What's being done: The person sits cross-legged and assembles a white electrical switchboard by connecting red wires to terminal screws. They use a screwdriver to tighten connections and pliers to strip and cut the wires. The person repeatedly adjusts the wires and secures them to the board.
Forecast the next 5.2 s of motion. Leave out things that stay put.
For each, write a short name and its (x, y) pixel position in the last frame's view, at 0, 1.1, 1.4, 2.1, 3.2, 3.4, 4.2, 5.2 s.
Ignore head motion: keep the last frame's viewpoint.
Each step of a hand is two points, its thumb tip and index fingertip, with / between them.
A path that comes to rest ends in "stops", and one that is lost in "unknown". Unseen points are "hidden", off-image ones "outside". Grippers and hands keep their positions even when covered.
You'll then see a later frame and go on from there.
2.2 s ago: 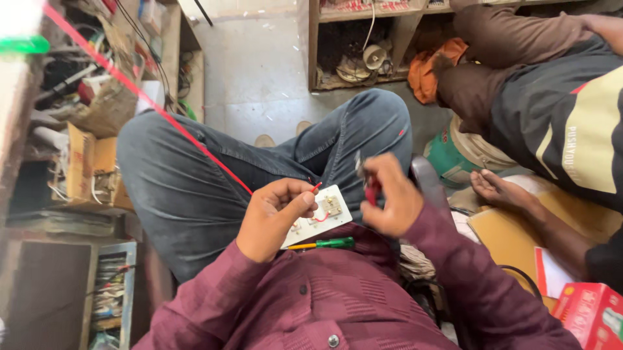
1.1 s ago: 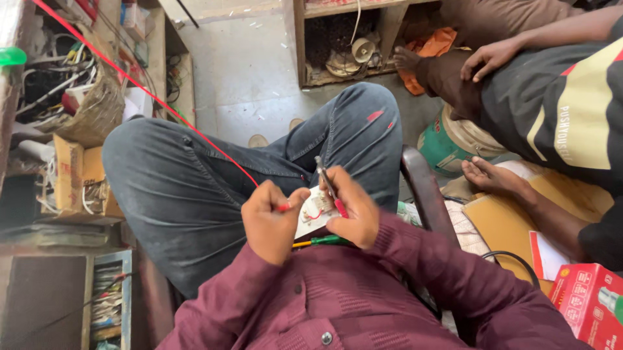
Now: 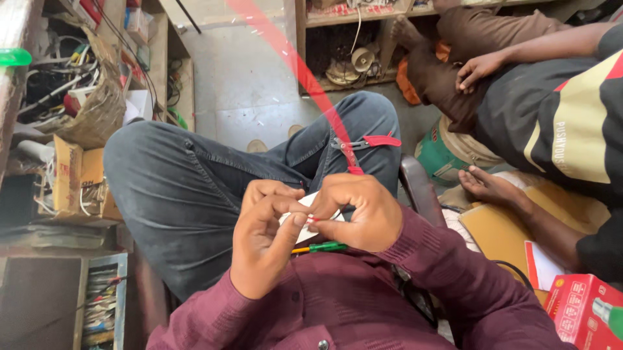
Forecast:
white electrical switchboard: (307, 218) (307, 218) (292, 222) stops
long red wire: (313, 89) (335, 97) (327, 132) (286, 144) (294, 150) (291, 149) (296, 146) (283, 141)
left hand: (303, 217)/(303, 213) (298, 225)/(294, 218) (271, 239)/(267, 238) (263, 247)/(266, 239) (263, 253)/(267, 243) (269, 251)/(263, 247) stops
right hand: (314, 229)/(321, 222) (319, 215)/(336, 216) (311, 237)/(304, 233) (289, 243)/(288, 236) (289, 242)/(291, 238) (290, 245)/(294, 240) (284, 245)/(285, 239) (287, 244)/(283, 240)

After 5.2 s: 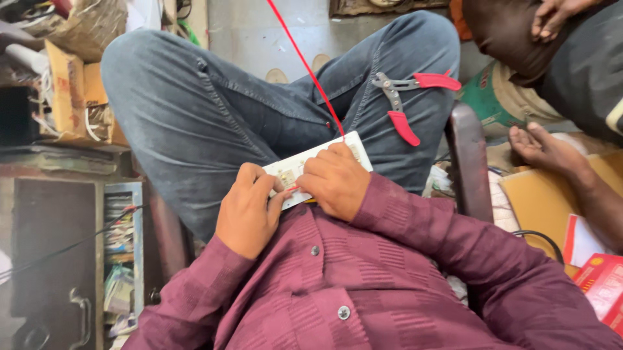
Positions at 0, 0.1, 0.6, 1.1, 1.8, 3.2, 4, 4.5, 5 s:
white electrical switchboard: (313, 172) (311, 172) (305, 175) (283, 161) (293, 157) (291, 155) (291, 156) (312, 170) (311, 172)
long red wire: (311, 72) (310, 67) (225, 103) (204, 54) (247, 70) (233, 56) (240, 63) (226, 79) (228, 69)
green and yellow screwdriver: (319, 201) (319, 201) (319, 201) (322, 199) (351, 180) (347, 177) (341, 183) (369, 199) (351, 200)
left hand: (286, 194)/(276, 190) (281, 195)/(277, 188) (280, 204)/(266, 183) (278, 190)/(272, 177) (292, 182)/(293, 166) (290, 182)/(290, 171) (287, 183)/(285, 169) (290, 199)/(276, 183) (283, 157)/(265, 149)
right hand: (306, 191)/(302, 186) (306, 192)/(300, 187) (348, 201)/(350, 187) (357, 209)/(337, 187) (375, 186)/(367, 175) (362, 186)/(357, 177) (348, 196)/(341, 176) (384, 203)/(377, 187) (386, 151)/(398, 89)

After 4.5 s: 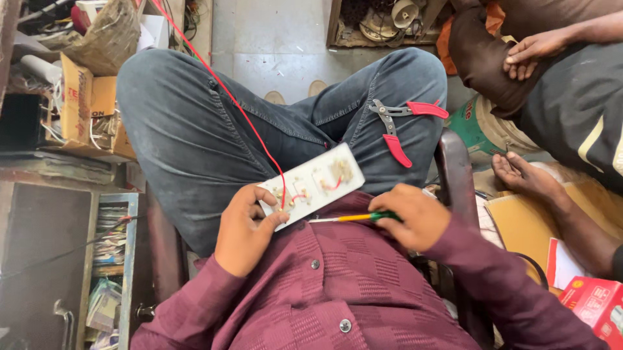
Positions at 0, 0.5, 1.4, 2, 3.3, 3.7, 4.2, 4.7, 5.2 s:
white electrical switchboard: (310, 188) (309, 189) (309, 189) (301, 191) (317, 200) (333, 193) stops
long red wire: (232, 97) (234, 88) (268, 58) (302, 53) (324, 59) (241, 51) (212, 43) (216, 33) (217, 29)
red-handled wire stripper pliers: (398, 122) (398, 122) (358, 170) (359, 177) (390, 199) (400, 190) (387, 179) (387, 177) (378, 167)
green and yellow screwdriver: (364, 217) (348, 217) stops
left hand: (286, 216)/(274, 199) (281, 174)/(264, 165) (321, 183)/(339, 167) (336, 162)/(340, 155) (361, 164)/(362, 158) (347, 151)/(344, 147) (344, 164)/(337, 161) (357, 183)/(352, 130) (351, 150)/(317, 167)
right hand: (377, 222)/(371, 206) (380, 172)/(392, 115) (351, 205)/(350, 164) (347, 214)/(347, 168) (391, 219)/(383, 197) (389, 212)/(393, 168) (364, 190)/(381, 148) (374, 187)/(384, 154) (365, 201)/(356, 167)

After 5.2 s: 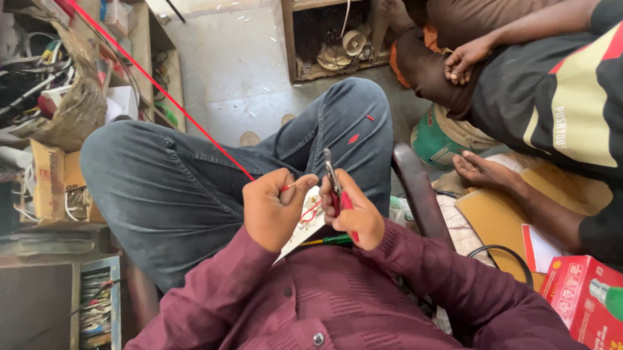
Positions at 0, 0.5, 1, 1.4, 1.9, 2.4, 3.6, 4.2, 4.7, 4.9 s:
white electrical switchboard: (297, 222) (297, 222) (297, 222) (297, 222) (292, 222) (297, 218) (295, 227) (284, 232) stops
long red wire: (167, 95) (157, 121) (149, 135) (155, 129) (151, 129) (128, 119) (300, 85) (226, 98) (230, 107) (231, 107)
red-handled wire stripper pliers: (338, 190) (368, 205) (346, 213) (348, 214) (336, 220) (357, 165) (356, 148) stops
left hand: (313, 178)/(285, 199) (323, 207)/(316, 197) (318, 208)/(316, 203) (316, 211)/(318, 205) (334, 217)/(301, 218) (315, 208)/(283, 213) (307, 194)/(308, 192) (272, 220)/(280, 205) (285, 225)/(288, 222) (267, 227)/(268, 211)
right hand: (336, 223)/(323, 192) (371, 224)/(365, 186) (353, 236)/(341, 195) (357, 230)/(342, 196) (348, 241)/(333, 212) (350, 196)/(346, 159) (328, 181)/(329, 174) (294, 213)/(292, 206) (291, 225)/(284, 216) (290, 225)/(287, 216)

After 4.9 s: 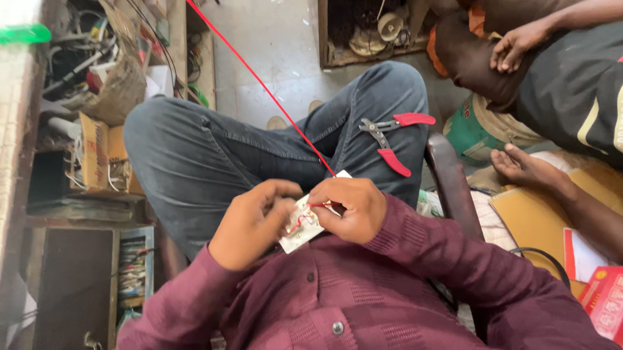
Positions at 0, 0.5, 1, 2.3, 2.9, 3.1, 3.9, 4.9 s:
white electrical switchboard: (313, 214) (313, 214) (313, 214) (320, 209) (299, 213) (279, 200) (364, 184) (293, 216)
long red wire: (265, 87) (271, 95) (282, 93) (261, 77) (232, 77) (215, 58) (348, 77) (289, 118)
left hand: (294, 210)/(294, 194) (307, 212)/(306, 203) (309, 208)/(305, 201) (302, 205)/(301, 209) (324, 161)/(328, 151) (263, 147)/(273, 142) (329, 210)/(355, 161) (272, 221)/(276, 215)
right hand: (316, 210)/(314, 201) (322, 213)/(318, 204) (323, 212)/(321, 204) (325, 219)/(319, 206) (314, 203)/(312, 199) (313, 183)/(312, 180) (417, 135)/(418, 132) (297, 217)/(292, 213)

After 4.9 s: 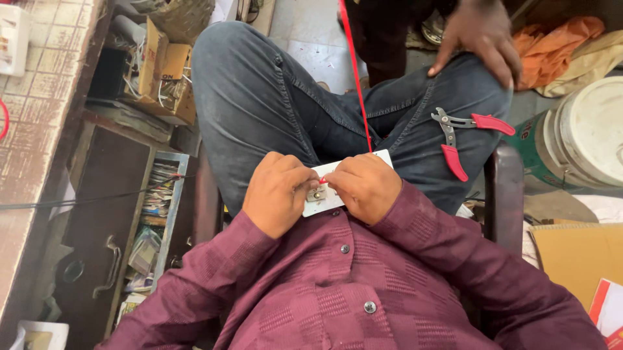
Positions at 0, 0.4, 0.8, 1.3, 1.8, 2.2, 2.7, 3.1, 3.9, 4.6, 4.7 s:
white electrical switchboard: (341, 184) (343, 184) (341, 187) (338, 187) (337, 187) (337, 187) (335, 188) (333, 188) (335, 187) (329, 179) (311, 165)
long red wire: (357, 83) (335, 86) (338, 90) (325, 89) (322, 91) (327, 91) (322, 94) (328, 92) (324, 85) (298, 80) (291, 74)
green and yellow screwdriver: hidden hidden hidden hidden hidden hidden hidden hidden hidden (384, 211) (397, 199)
left hand: (307, 183)/(313, 179) (301, 189)/(310, 182) (305, 190)/(295, 185) (298, 191)/(296, 184) (293, 193)/(294, 186) (295, 194)/(295, 187) (289, 194)/(296, 188) (295, 199)/(293, 183) (290, 191)/(293, 175) (309, 206)/(304, 185) (304, 193)/(298, 175)
right hand: (334, 187)/(330, 181) (327, 195)/(331, 189) (319, 201)/(325, 195) (317, 195)/(308, 183) (312, 197)/(302, 182) (312, 195)/(304, 179) (311, 198)/(302, 183) (309, 198)/(304, 183) (320, 197)/(322, 181) (404, 225)/(392, 205) (407, 215)/(402, 194)

